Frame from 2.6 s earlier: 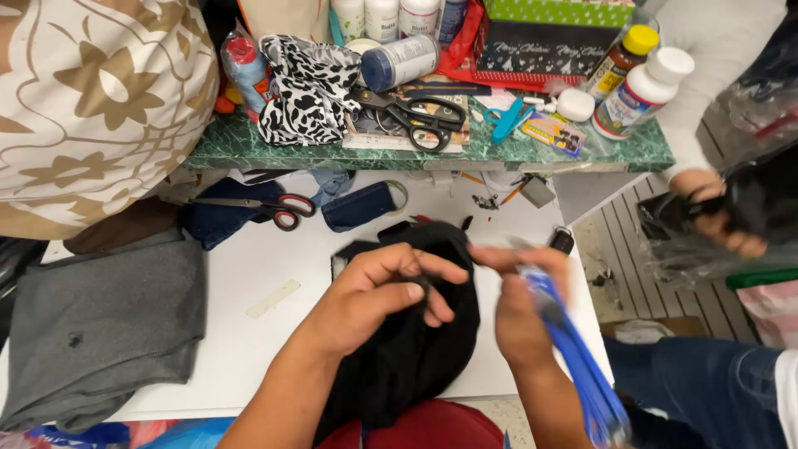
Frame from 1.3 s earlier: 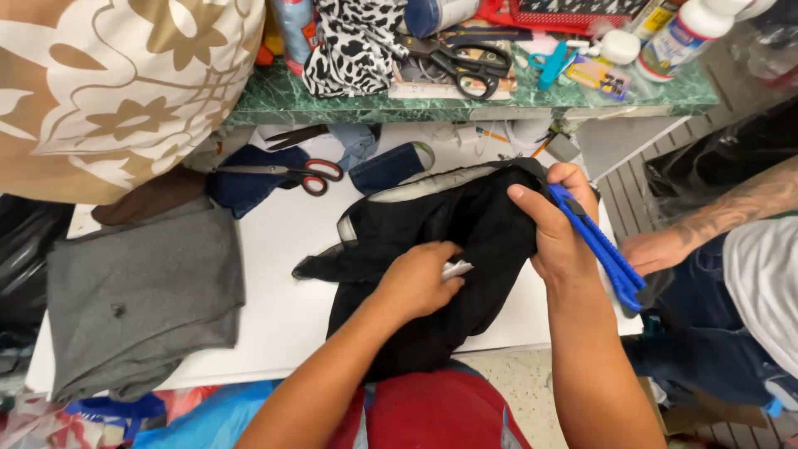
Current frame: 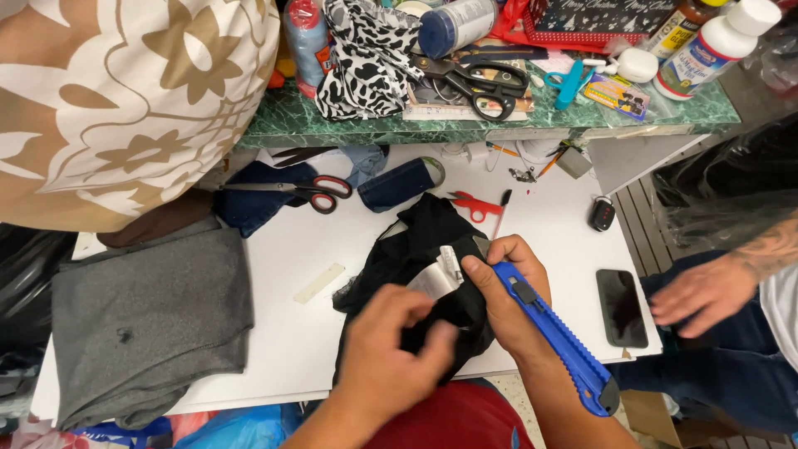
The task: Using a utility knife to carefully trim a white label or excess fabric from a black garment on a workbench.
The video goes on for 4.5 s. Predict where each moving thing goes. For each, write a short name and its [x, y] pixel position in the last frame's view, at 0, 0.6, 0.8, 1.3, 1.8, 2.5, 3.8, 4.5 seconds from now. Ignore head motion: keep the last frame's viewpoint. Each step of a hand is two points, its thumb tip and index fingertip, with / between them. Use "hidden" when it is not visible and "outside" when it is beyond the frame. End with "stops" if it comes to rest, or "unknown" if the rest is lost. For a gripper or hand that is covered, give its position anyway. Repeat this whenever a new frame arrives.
blue utility knife: [552, 334] [540, 344] [542, 340] [541, 346] [611, 328] [629, 338] [610, 339] [660, 356]
black garment with white label: [418, 287] [425, 285] [425, 283] [418, 280] [442, 291] [470, 293] [480, 294] [493, 289]
left hand: [444, 328]/[434, 310] [401, 300]/[420, 308] [385, 320]/[392, 327] [478, 305]/[482, 281] [477, 302]/[494, 279] [506, 318]/[473, 325] [569, 344]/[539, 353] [572, 316]/[543, 324]
right hand: [469, 259]/[492, 268] [454, 271]/[485, 274] [461, 263]/[488, 268] [480, 253]/[506, 264] [505, 286]/[542, 246] [526, 279]/[564, 280] [528, 268]/[569, 261] [604, 331]/[640, 325]

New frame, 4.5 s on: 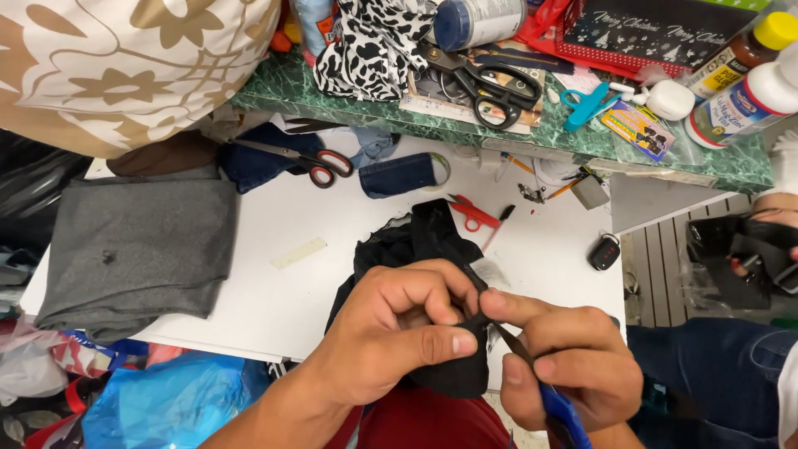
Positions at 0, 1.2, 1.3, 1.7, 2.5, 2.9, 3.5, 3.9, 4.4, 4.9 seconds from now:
blue utility knife: [557, 405] [575, 419] [560, 417] [552, 413] [598, 374] [591, 367] [597, 375] [578, 397] [580, 396] [610, 385]
black garment with white label: [411, 293] [417, 296] [416, 295] [419, 295] [420, 285] [414, 291] [422, 297] [430, 296] [435, 290] [436, 291]
left hand: [473, 340]/[446, 341] [451, 350]/[428, 351] [452, 343]/[433, 345] [460, 342]/[445, 342] [443, 330]/[431, 338] [449, 328]/[440, 323] [450, 278]/[438, 300] [473, 286]/[471, 300] [480, 305]/[479, 297] [474, 305]/[460, 312]
right hand: [515, 365]/[546, 368] [538, 386]/[580, 388] [526, 380]/[559, 384] [505, 358]/[531, 363] [540, 323]/[561, 288] [498, 288]/[535, 283] [530, 280]/[567, 284] [494, 314]/[543, 304] [502, 312]/[538, 304] [523, 295]/[554, 272]

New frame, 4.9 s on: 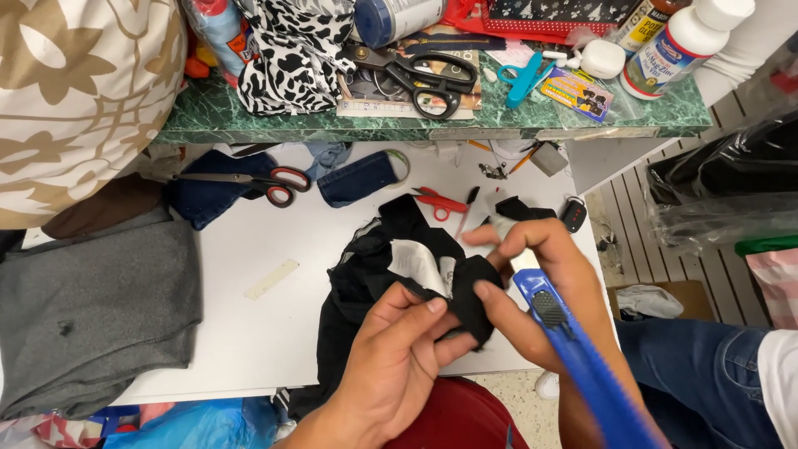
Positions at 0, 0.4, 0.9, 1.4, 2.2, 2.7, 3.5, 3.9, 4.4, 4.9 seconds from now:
blue utility knife: [580, 358] [569, 394] [563, 398] [553, 364] [526, 378] [541, 331] [557, 342] [559, 336] [569, 336] [561, 364]
black garment with white label: [399, 297] [412, 297] [424, 294] [403, 296] [389, 299] [391, 295] [409, 289] [394, 287] [400, 291] [408, 295]
left hand: [441, 302]/[429, 312] [476, 288]/[468, 286] [498, 299]/[487, 296] [442, 286]/[438, 292] [349, 332]/[353, 277] [383, 335]/[364, 333] [448, 317]/[418, 311] [502, 358]/[507, 313] [452, 300]/[451, 299] [459, 322]/[434, 282]
right hand: [484, 284]/[508, 256] [541, 334]/[532, 315] [539, 335]/[566, 332] [459, 306]/[491, 276] [449, 306]/[466, 312] [454, 285]/[487, 267] [476, 275]/[518, 257] [483, 289]/[509, 251] [478, 279]/[511, 253] [471, 295]/[520, 272]

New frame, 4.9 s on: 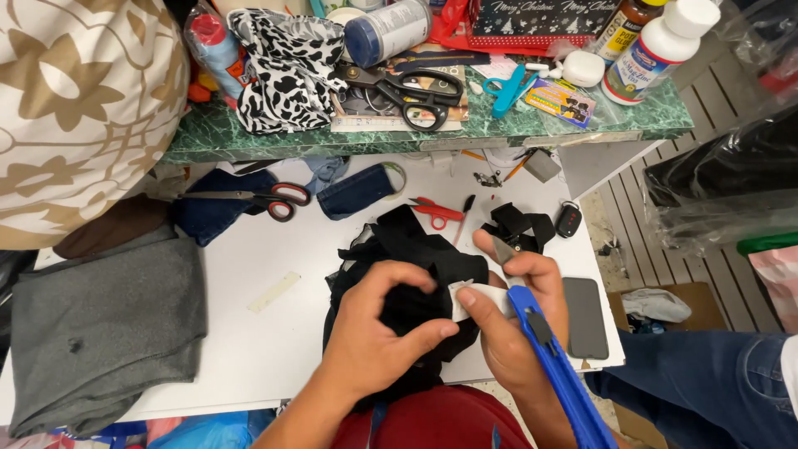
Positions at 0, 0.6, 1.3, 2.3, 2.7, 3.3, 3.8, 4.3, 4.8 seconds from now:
blue utility knife: [552, 362] [549, 365] [569, 355] [531, 367] [558, 347] [544, 389] [557, 399] [561, 409] [582, 405]
black garment with white label: [403, 299] [407, 296] [406, 296] [400, 297] [399, 304] [400, 304] [411, 303] [418, 308] [425, 304]
left hand: [452, 324]/[428, 286] [451, 317]/[429, 316] [444, 299]/[436, 314] [438, 295]/[424, 311] [439, 300]/[416, 318] [448, 289]/[422, 314] [463, 324]/[428, 342] [475, 330]/[433, 340] [478, 339]/[442, 348]
right hand: [464, 298]/[510, 274] [460, 299]/[515, 278] [472, 287]/[508, 263] [441, 323]/[482, 299] [471, 296]/[523, 273] [497, 339]/[473, 327] [507, 357]/[532, 359] [510, 356]/[530, 364] [535, 373]/[571, 372]

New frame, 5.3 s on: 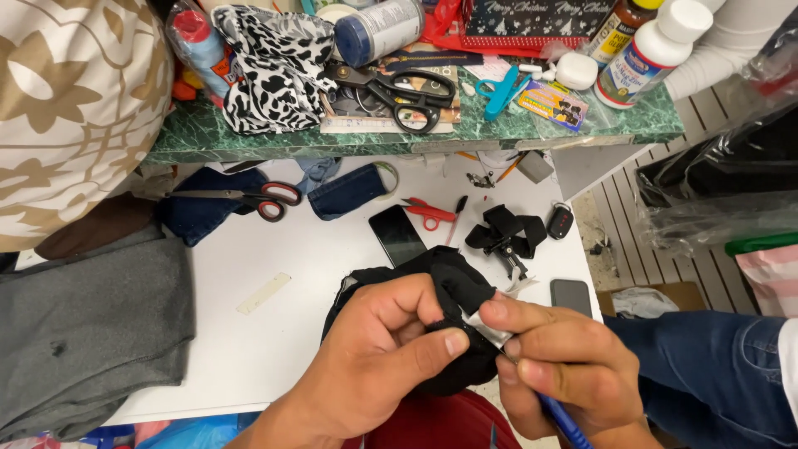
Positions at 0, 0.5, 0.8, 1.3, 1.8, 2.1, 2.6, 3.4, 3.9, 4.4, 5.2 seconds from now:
blue utility knife: [559, 418] [566, 393] [534, 393] [533, 380] [552, 390] [538, 396] [537, 391] [538, 394] [562, 395] [556, 395] [563, 351]
black garment with white label: [414, 318] [402, 312] [393, 312] [396, 315] [403, 311] [400, 310] [401, 314] [405, 313] [414, 312] [418, 312] [405, 311]
left hand: [463, 336]/[425, 341] [457, 300]/[427, 320] [448, 287]/[419, 307] [458, 300]/[428, 311] [476, 323]/[450, 329] [458, 305]/[433, 333] [448, 299]/[432, 328] [464, 307]/[456, 325] [474, 316]/[462, 332] [470, 318]/[459, 333] [446, 317]/[426, 337]
right hand: [512, 363]/[526, 371] [517, 351]/[543, 352] [518, 403]/[540, 412] [495, 333]/[522, 328] [511, 345]/[536, 345] [500, 357]/[527, 359] [499, 349]/[522, 345] [501, 343]/[518, 346] [521, 354]/[548, 349] [509, 346]/[523, 349] [454, 295]/[489, 286]

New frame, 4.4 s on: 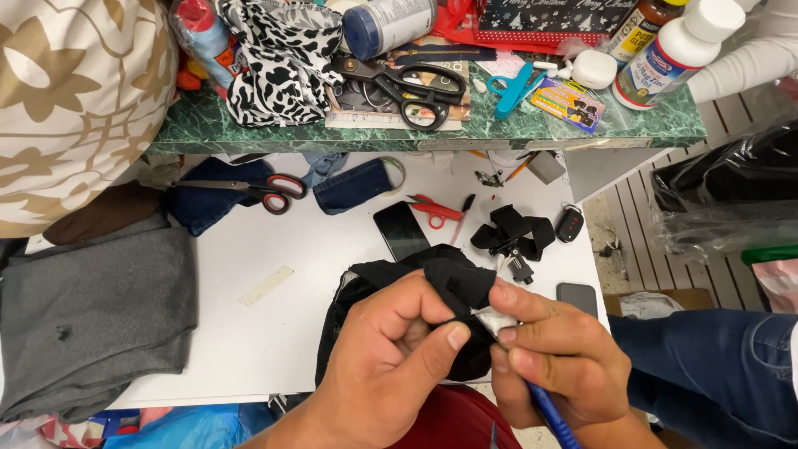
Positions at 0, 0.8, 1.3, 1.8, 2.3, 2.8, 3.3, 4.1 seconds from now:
blue utility knife: [549, 412] [559, 363] [541, 370] [551, 372] [513, 398] [534, 410] [531, 411] [530, 421]
black garment with white label: [409, 318] [400, 314] [397, 315] [384, 320] [376, 326] [373, 329] [375, 326] [384, 329]
left hand: [461, 328]/[450, 342] [441, 321]/[420, 340] [426, 317]/[432, 299] [434, 322]/[452, 302] [439, 320]/[452, 309] [453, 350]/[467, 321] [455, 349]/[463, 336] [465, 361]/[480, 326]
right hand: [503, 357]/[517, 362] [450, 299]/[487, 291] [448, 298]/[491, 284] [468, 309]/[518, 285] [466, 346]/[488, 347] [483, 359]/[501, 359] [480, 350]/[496, 358] [491, 372]/[518, 381]

